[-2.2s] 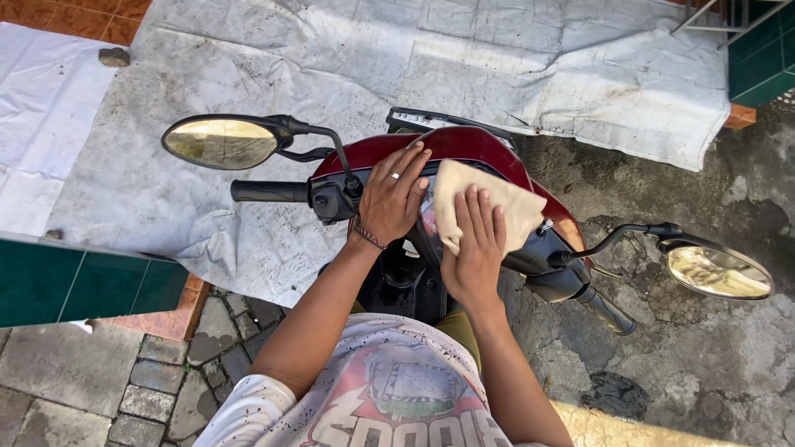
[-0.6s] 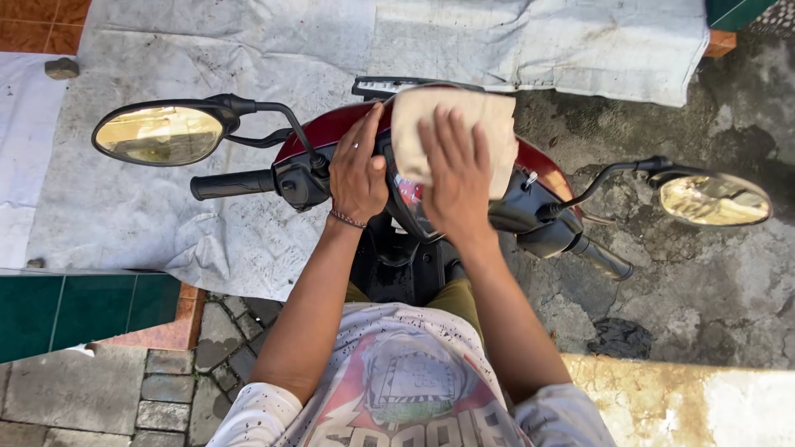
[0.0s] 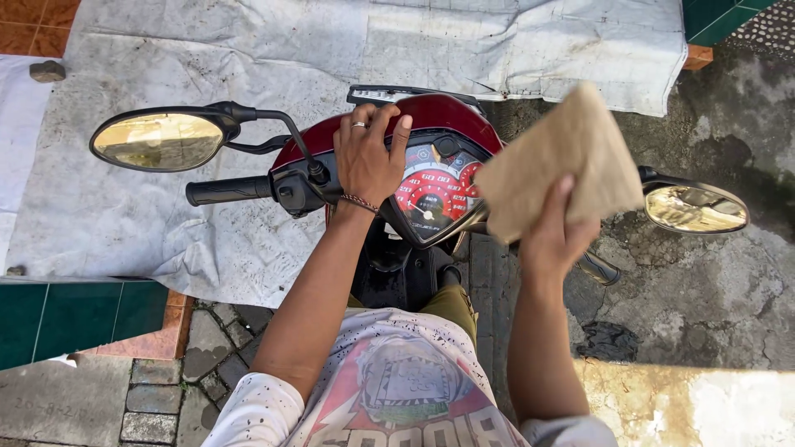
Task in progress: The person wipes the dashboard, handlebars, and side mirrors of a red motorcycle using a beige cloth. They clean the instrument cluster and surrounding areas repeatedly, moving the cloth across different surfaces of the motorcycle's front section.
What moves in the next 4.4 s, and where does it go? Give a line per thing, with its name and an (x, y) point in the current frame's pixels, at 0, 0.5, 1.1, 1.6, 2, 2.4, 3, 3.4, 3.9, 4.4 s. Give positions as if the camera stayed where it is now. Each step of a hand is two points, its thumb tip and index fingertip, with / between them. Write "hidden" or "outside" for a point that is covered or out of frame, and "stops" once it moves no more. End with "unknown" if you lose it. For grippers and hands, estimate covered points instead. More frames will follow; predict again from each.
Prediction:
beige cloth: (559, 164) (463, 146) (566, 58) (499, 143) (526, 131) (472, 145) (580, 78) (468, 203) (513, 49) (468, 203)
left hand: (409, 122)/(396, 111) (403, 136)/(399, 97) (434, 116)/(411, 109) (432, 111)/(414, 104) (419, 114)/(414, 91) (415, 139)/(398, 90) (414, 131)/(401, 92) (408, 134)/(404, 99) (408, 134)/(401, 95) (407, 179)/(412, 119)
right hand: (570, 177)/(549, 181) (436, 179)/(446, 132) (564, 81)/(557, 69) (487, 182)/(482, 138) (526, 150)/(523, 138) (441, 188)/(441, 133) (531, 110)/(585, 74) (457, 247)/(444, 200) (481, 76)/(491, 41) (458, 232)/(438, 210)

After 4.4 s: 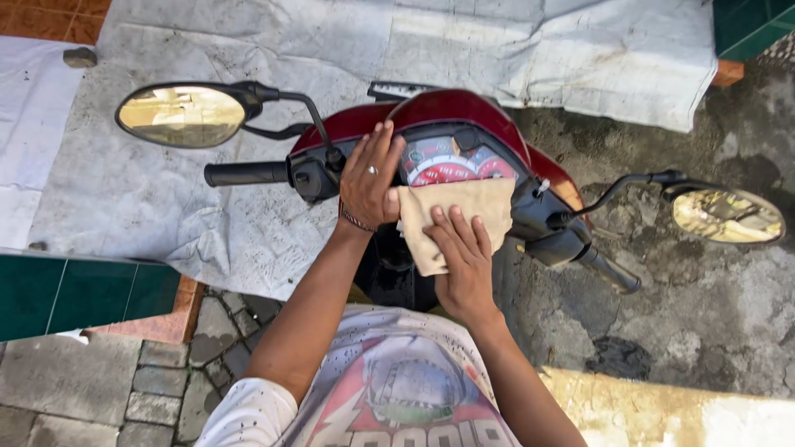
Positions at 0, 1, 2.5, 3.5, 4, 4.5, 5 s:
beige cloth: (455, 219) (450, 252) (512, 160) (482, 178) (556, 220) (463, 210) (482, 197)
left hand: (395, 192)/(402, 134) (395, 162)/(395, 126) (412, 180)/(405, 136) (422, 155)/(399, 112) (419, 151)/(399, 113) (410, 153)/(400, 118) (411, 150)/(396, 111)
right hand: (444, 248)/(425, 224) (436, 280)/(438, 246) (473, 172)/(492, 138) (450, 210)/(456, 171) (578, 240)/(570, 223) (443, 256)/(430, 210) (477, 224)/(477, 208)

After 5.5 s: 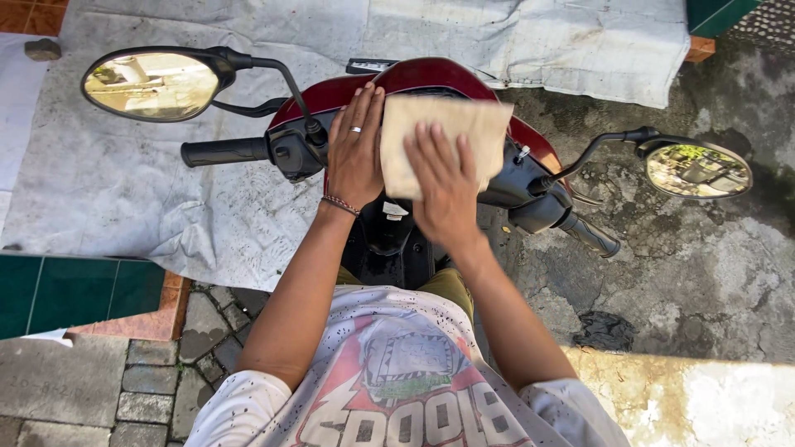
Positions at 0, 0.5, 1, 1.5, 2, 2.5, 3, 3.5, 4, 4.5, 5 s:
beige cloth: (443, 143) (541, 127) (475, 147) (484, 143) (439, 261) (524, 105) (523, 221) (480, 176) (584, 71) (463, 170) (476, 28)
left hand: (391, 140)/(379, 92) (397, 143)/(393, 99) (436, 236)/(480, 159) (440, 241)/(495, 162) (439, 235)/(496, 134) (410, 211)/(448, 112) (394, 192)/(410, 114) (403, 179)/(405, 114) (410, 139)/(397, 89) (416, 161)/(382, 78) (415, 142)/(386, 86)
right hand: (420, 182)/(409, 135) (530, 138)/(529, 129) (453, 198)/(433, 173) (460, 165)/(472, 132) (447, 300)/(417, 266) (502, 124)/(505, 89) (545, 216)/(544, 196) (468, 212)/(446, 177) (556, 102)/(559, 130) (453, 215)/(447, 194) (481, 41)/(489, 35)

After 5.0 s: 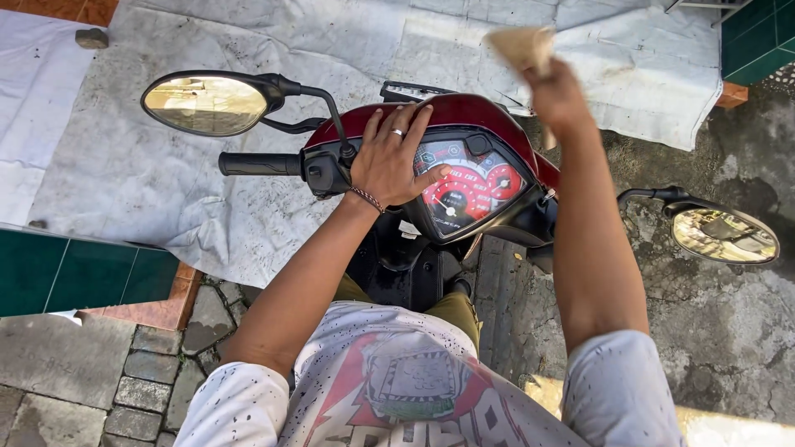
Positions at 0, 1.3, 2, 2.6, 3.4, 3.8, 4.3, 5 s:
beige cloth: (524, 56) (470, 153) (597, 149) (529, 260) (523, 276) (519, 207) (572, 271) (503, 275)
left hand: (449, 167)/(425, 107) (434, 198)/(416, 112) (442, 167)/(440, 121) (442, 170)/(443, 122) (457, 163)/(442, 120) (456, 162)/(443, 118) (454, 163)/(443, 119) (460, 160)/(448, 116)
right hand: (528, 70)/(536, 63) (458, 199)/(430, 172) (560, 168)/(595, 148) (535, 288)/(542, 268) (524, 300)/(530, 279) (472, 225)/(487, 202) (559, 286)/(576, 285) (516, 269)/(513, 265)

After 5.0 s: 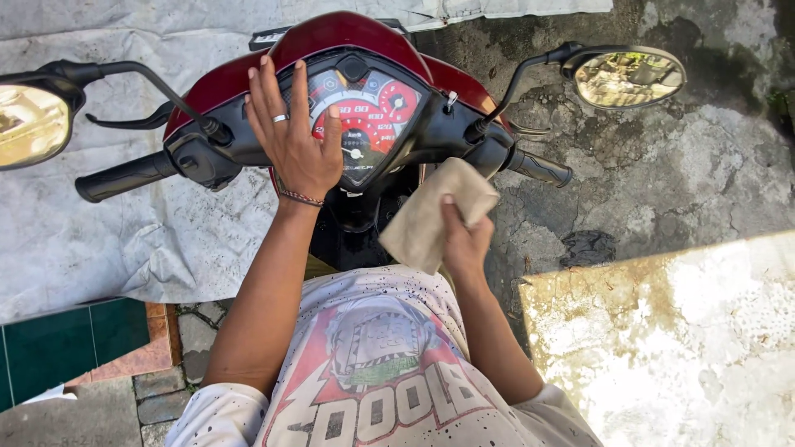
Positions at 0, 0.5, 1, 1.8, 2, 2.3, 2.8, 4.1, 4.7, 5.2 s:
beige cloth: (437, 214) (506, 153) (482, 199) (455, 157) (418, 159) (385, 217) (279, 215) (278, 155) (276, 129) (329, 237)
left hand: (334, 107)/(302, 63) (335, 104)/(303, 60) (336, 108)/(303, 65) (335, 113)/(302, 70) (336, 113)/(304, 68) (298, 127)/(296, 78) (253, 238)/(254, 219) (328, 186)/(306, 138) (320, 149)/(297, 106) (326, 259)/(320, 227)
right hand: (447, 203)/(446, 200) (469, 170)/(498, 134) (491, 199)/(533, 183) (432, 163)/(480, 141) (385, 178)/(402, 145) (391, 235)/(395, 203) (317, 184)/(341, 135) (347, 193)/(349, 127) (353, 195)/(352, 128) (354, 204)/(350, 135)

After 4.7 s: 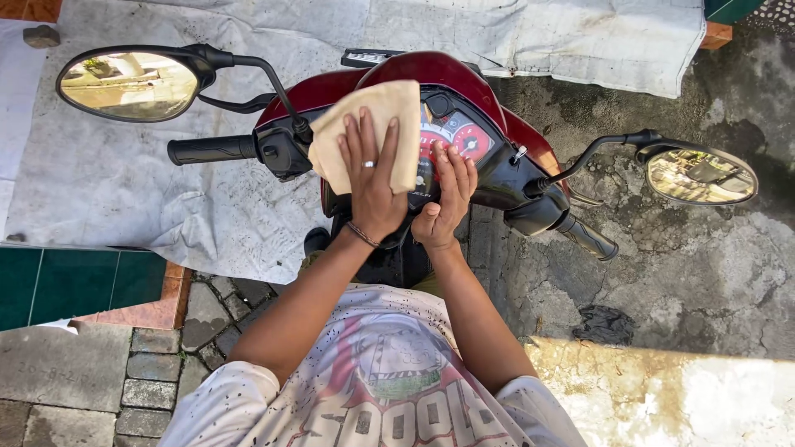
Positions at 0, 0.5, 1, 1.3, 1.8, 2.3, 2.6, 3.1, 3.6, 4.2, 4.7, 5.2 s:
beige cloth: (369, 134) (380, 242) (364, 164) (401, 257) (350, 164) (416, 275) (427, 261) (440, 222) (520, 180) (473, 226) (408, 227) (354, 141)
left hand: (401, 161)/(395, 119) (374, 262)/(372, 230) (404, 199)/(386, 159) (395, 266)/(401, 237) (394, 188)/(376, 149) (406, 275)/(414, 262) (407, 237)/(391, 206) (410, 224)/(416, 162) (414, 219)/(417, 160) (404, 215)/(413, 162) (377, 216)/(393, 150) (246, 175)/(230, 133)
right hand: (430, 212)/(441, 150) (429, 220)/(437, 156) (421, 223)/(433, 153) (424, 232)/(434, 157) (449, 222)/(439, 151) (420, 274)/(471, 230) (432, 258)/(438, 252) (439, 219)/(448, 207) (494, 178)/(523, 162) (473, 237)/(485, 222) (403, 251)/(393, 218) (339, 166)/(321, 115)

